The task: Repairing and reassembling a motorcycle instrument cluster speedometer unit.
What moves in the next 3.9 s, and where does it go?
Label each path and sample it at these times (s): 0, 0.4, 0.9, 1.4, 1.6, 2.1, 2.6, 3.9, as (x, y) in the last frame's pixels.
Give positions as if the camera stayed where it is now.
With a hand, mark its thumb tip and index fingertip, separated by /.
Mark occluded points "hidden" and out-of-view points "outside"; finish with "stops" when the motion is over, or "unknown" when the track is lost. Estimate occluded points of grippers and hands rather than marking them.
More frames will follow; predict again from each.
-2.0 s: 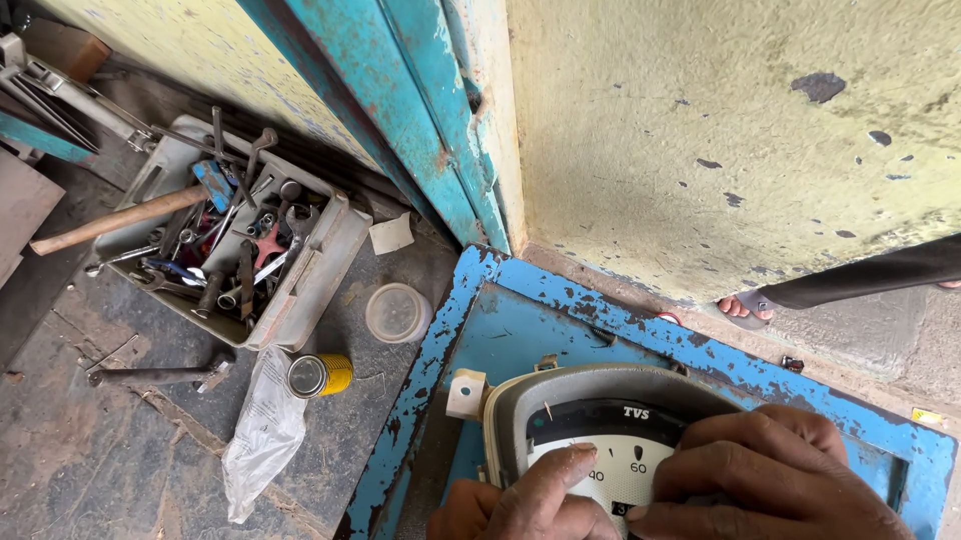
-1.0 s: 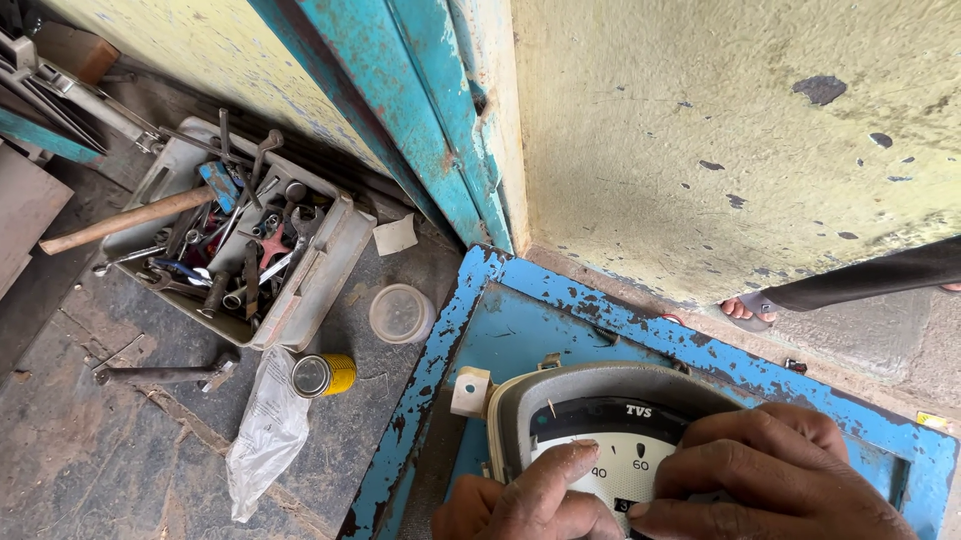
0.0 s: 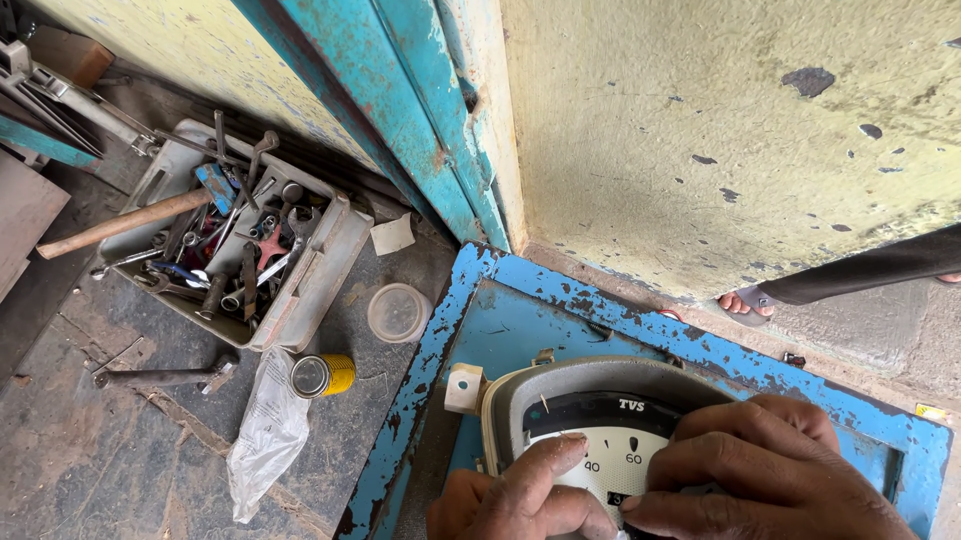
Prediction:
TVS speedometer cluster: (620, 469) (617, 473) (616, 476) (612, 473) (614, 484) (627, 450) (626, 453) (641, 473)
small white speedometer needle: hidden hidden hidden hidden hidden (615, 481) (617, 486) (552, 459)
left hand: outside/(566, 483) (601, 534)/(568, 446) (603, 534)/(566, 447) (605, 526)/(569, 444) (607, 523)/(578, 432) (619, 496)/(607, 396) (614, 502)/(598, 402) (548, 483)/(508, 384)
right hand: outside/(643, 516) outside/(641, 519) outside/(640, 521) outside/(639, 516) outside/(635, 524) (659, 501)/(637, 452) (655, 506)/(636, 456) (764, 470)/(755, 364)

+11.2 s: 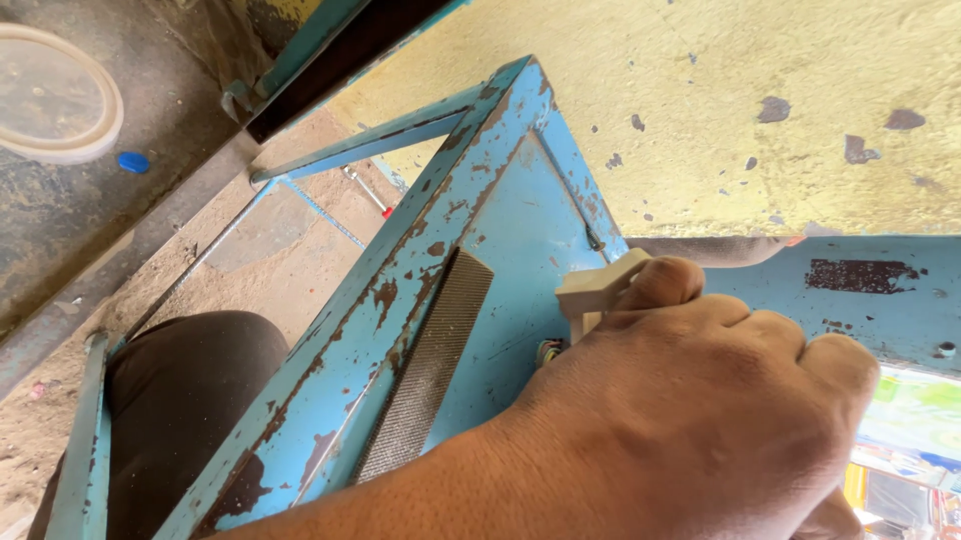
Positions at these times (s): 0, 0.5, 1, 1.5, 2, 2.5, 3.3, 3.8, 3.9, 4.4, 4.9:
TVS speedometer cluster: (601, 300) (603, 297) (613, 304) (686, 509) (588, 299) (582, 299) (573, 305) (575, 298) (576, 295) (577, 304) (580, 304)
left hand: (839, 472)/(801, 391) (803, 437)/(803, 387) (796, 447)/(807, 396) (743, 447)/(837, 334) (744, 434)/(782, 390) (754, 432)/(801, 362) (779, 415)/(799, 378) (727, 435)/(775, 385) (716, 439)/(771, 389) (739, 429)/(767, 392) (741, 433)/(761, 392)

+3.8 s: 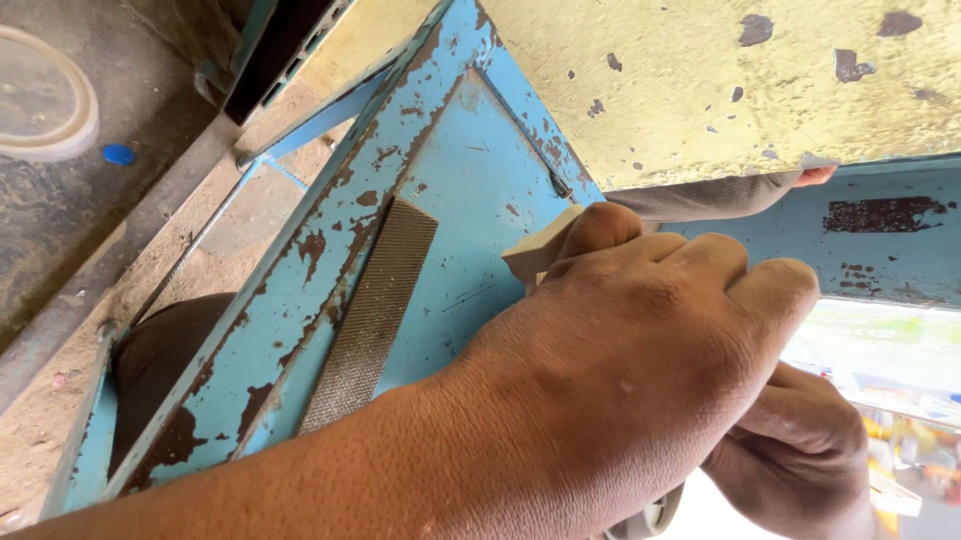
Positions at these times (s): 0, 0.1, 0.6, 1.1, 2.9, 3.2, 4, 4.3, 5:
TVS speedometer cluster: (544, 252) (545, 249) (547, 259) (550, 258) (558, 269) (550, 264) (559, 255) (650, 320) (650, 320)
small white speedometer needle: hidden hidden hidden hidden hidden hidden hidden (737, 386) (825, 487)
left hand: (703, 384)/(751, 325) (693, 389)/(747, 330) (717, 377)/(745, 333) (720, 380)/(740, 334) (823, 477)/(749, 359) (746, 402)/(746, 344) (711, 402)/(767, 335) (813, 413)/(916, 324) (874, 513)/(901, 419)
right hand: (677, 441)/(682, 415) (675, 440)/(677, 405) (667, 420)/(674, 407) (654, 438)/(675, 402) unknown

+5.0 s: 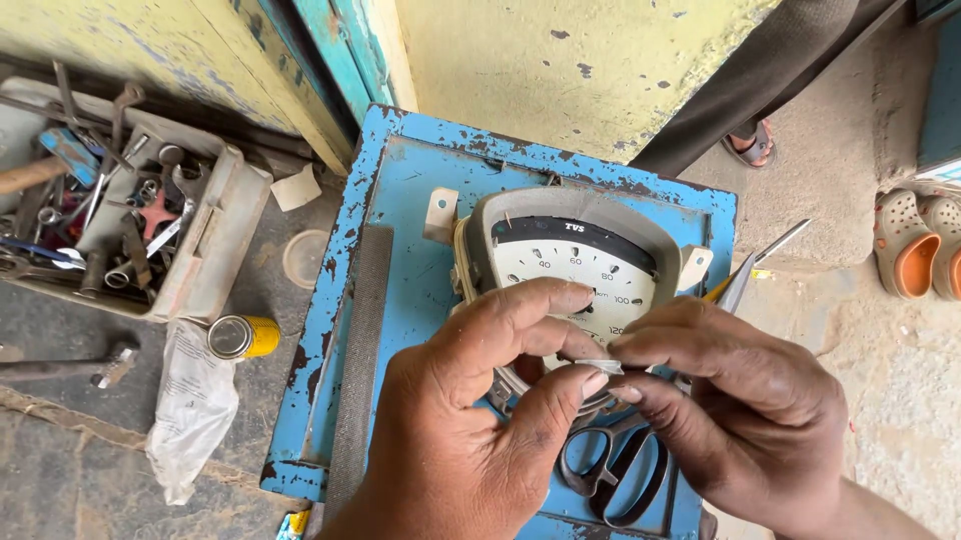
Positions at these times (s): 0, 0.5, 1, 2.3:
small white speedometer needle: (601, 366) (601, 357) (601, 340) (581, 299)
left hand: (594, 372)/(577, 294) (589, 372)/(602, 302) (583, 353)/(597, 268) (566, 306)/(573, 228)
right hand: (629, 395)/(628, 356) (629, 378)/(626, 356) (615, 357)/(616, 331) (605, 319)/(600, 285)

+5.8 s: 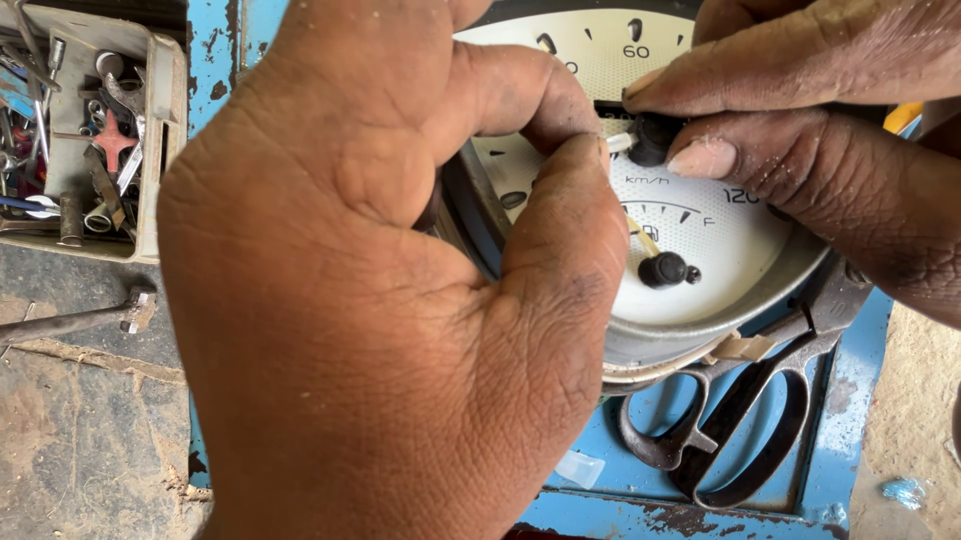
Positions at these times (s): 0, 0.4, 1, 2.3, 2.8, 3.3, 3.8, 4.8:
TVS speedometer cluster: (638, 165) (644, 185) (549, 158) (530, 214) (517, 212) (517, 215) (520, 228) (509, 200)
small white speedometer needle: (619, 143) (625, 164) (529, 176) (508, 247) (498, 249) (496, 263) (486, 269) (512, 264)
left hand: (572, 180)/(557, 177) (592, 175)/(556, 38) (494, 207)/outside (484, 273)/(384, 104) (483, 288)/(392, 100) (418, 299)/(316, 93) (319, 302)/(354, 240) (472, 307)/(483, 292)

